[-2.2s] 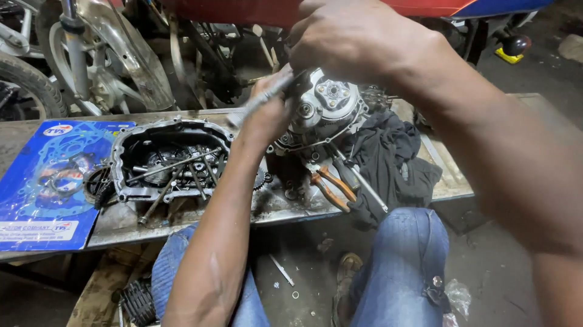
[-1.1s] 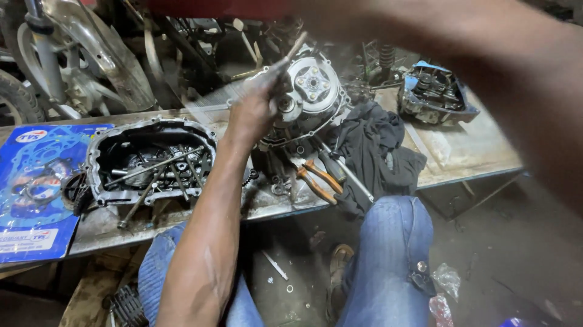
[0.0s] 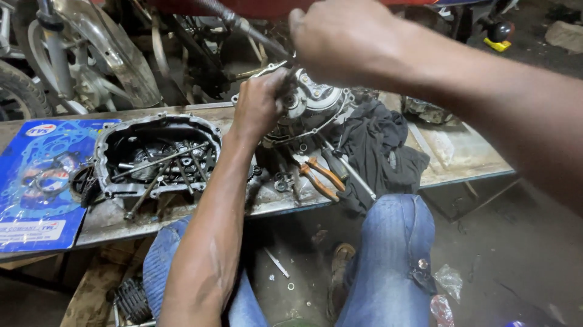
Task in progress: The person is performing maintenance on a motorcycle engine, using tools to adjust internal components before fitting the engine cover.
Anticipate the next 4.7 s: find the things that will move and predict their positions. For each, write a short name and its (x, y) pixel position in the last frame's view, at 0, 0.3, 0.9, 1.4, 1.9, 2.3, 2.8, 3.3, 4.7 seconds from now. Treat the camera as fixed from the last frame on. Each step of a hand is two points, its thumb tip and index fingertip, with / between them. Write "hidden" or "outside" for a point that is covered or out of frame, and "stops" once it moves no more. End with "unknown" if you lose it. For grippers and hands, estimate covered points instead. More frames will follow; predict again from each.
Y-shaped metal socket wrench: (291, 58) (288, 55) (294, 57) (295, 67) (299, 53) (299, 59) (316, 51) (306, 45) (298, 55)
left hand: (279, 86)/(292, 90) (282, 82)/(292, 85) (283, 84)/(290, 90) (279, 91)/(290, 90) (305, 85)/(307, 88) (310, 96)/(297, 83) (310, 96)/(291, 83) (305, 98)/(283, 84) (277, 94)/(291, 81)
right hand: (311, 33)/(317, 46) (307, 39)/(298, 46) (273, 34)/(299, 57) (304, 54)/(278, 36) (278, 58)/(315, 62) (293, 84)/(301, 83) (310, 75)/(314, 72) (303, 65)/(306, 70) (304, 58)/(320, 64)

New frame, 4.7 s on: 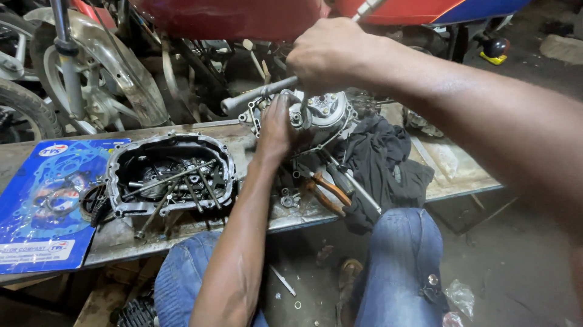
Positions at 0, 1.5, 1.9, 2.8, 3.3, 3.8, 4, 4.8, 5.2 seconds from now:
Y-shaped metal socket wrench: (305, 76) (333, 84) (337, 96) (342, 87) (341, 90) (333, 92) (329, 96) (345, 95) (337, 94)
left hand: (284, 112)/(297, 100) (311, 131)/(296, 97) (309, 135)/(300, 98) (299, 126)/(311, 108) (305, 119)/(298, 100) (304, 123)/(312, 111) (304, 122)/(311, 111) (299, 127)/(311, 112) (304, 124)/(312, 110)
right hand: (311, 80)/(326, 84) (327, 96)/(346, 107) (331, 107)/(346, 106) (336, 35)/(336, 53) (327, 103)/(354, 94) (339, 88)/(356, 83) (344, 108)/(329, 77) (336, 99)/(354, 94) (340, 81)/(357, 96)

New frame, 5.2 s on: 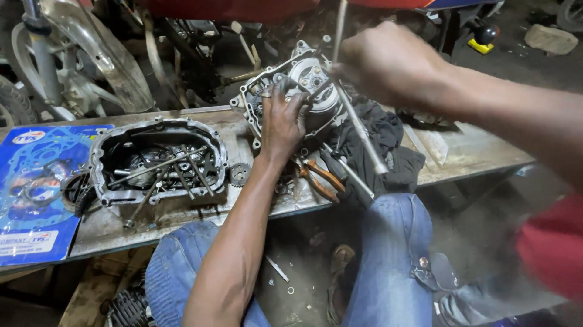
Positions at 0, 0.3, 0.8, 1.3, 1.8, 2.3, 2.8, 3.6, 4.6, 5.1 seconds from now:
Y-shaped metal socket wrench: (334, 74) (337, 76) (335, 76) (324, 67) (336, 75) (336, 76) (331, 70) (337, 68) (326, 60) (338, 59)
right hand: (338, 61)/(354, 77) (341, 72)/(352, 66) (354, 71)/(336, 65) (314, 50)/(340, 82) (318, 60)/(347, 79) (340, 73)/(339, 64) (324, 71)/(340, 89) (320, 54)/(343, 83) (352, 48)/(333, 41) (326, 56)/(347, 80)

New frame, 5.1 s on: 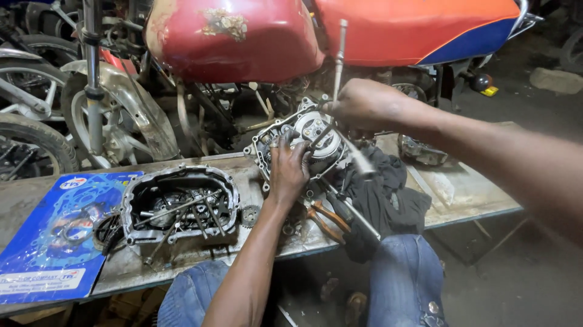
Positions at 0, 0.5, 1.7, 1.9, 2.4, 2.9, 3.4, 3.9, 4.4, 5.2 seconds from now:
Y-shaped metal socket wrench: (333, 116) (330, 124) (328, 119) (320, 127) (316, 117) (352, 118) (348, 129) (331, 114) (334, 124) (336, 120)
left hand: (310, 155)/(308, 151) (308, 157)/(307, 151) (309, 153)/(309, 150) (307, 154)/(307, 150) (303, 156)/(306, 144) (316, 159)/(291, 130) (310, 162)/(291, 136) (307, 164)/(297, 135) (306, 163)/(307, 141) (310, 153)/(293, 131)
right hand: (323, 115)/(342, 133) (327, 131)/(344, 135) (320, 114)/(335, 140) (322, 128)/(329, 133) (305, 130)/(335, 127) (330, 111)/(354, 134) (338, 141)/(352, 144) (326, 149)/(331, 144) (331, 153)/(333, 147) (330, 132)/(331, 135)

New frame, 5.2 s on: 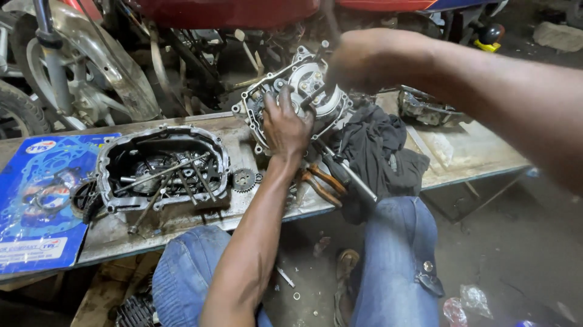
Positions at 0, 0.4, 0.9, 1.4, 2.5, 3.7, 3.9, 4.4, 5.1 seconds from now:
Y-shaped metal socket wrench: (339, 71) (347, 89) (341, 83) (344, 76) (341, 84) (330, 80) (333, 75) (352, 71) (328, 47)
left hand: (305, 111)/(287, 86) (312, 120)/(302, 93) (303, 125)/(307, 102) (304, 125)/(307, 103) (297, 108)/(298, 94) (314, 106)/(297, 86) (314, 102)/(297, 85) (302, 116)/(299, 90) (300, 118)/(284, 99)
right hand: (331, 85)/(332, 89) (340, 98)/(357, 104) (338, 104)/(351, 97) (336, 104)/(339, 99) (318, 103)/(332, 104) (324, 83)/(331, 99) (327, 79)/(330, 96) (335, 97)/(332, 93) (318, 74)/(309, 82)

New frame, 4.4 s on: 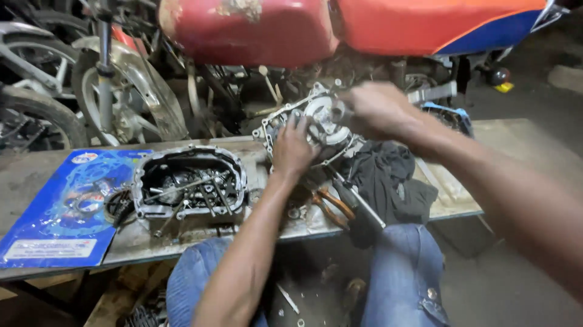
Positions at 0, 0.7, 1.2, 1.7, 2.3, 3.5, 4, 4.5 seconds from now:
Y-shaped metal socket wrench: (360, 105) (339, 85) (324, 92) (326, 86) (327, 91) (342, 92) stops
left hand: (315, 142)/(313, 120) (313, 144)/(299, 127) (311, 144)/(301, 124) (317, 132)/(307, 124) (321, 129)/(306, 124) (320, 141)/(305, 119) (313, 147)/(312, 124) (308, 142)/(313, 125)
right hand: (344, 126)/(342, 123) (330, 107)/(322, 113) (322, 101)/(328, 108) (319, 100)/(332, 103) (322, 97)/(325, 101) (331, 108)/(343, 115) (332, 111)/(344, 106) (337, 108)/(349, 105)

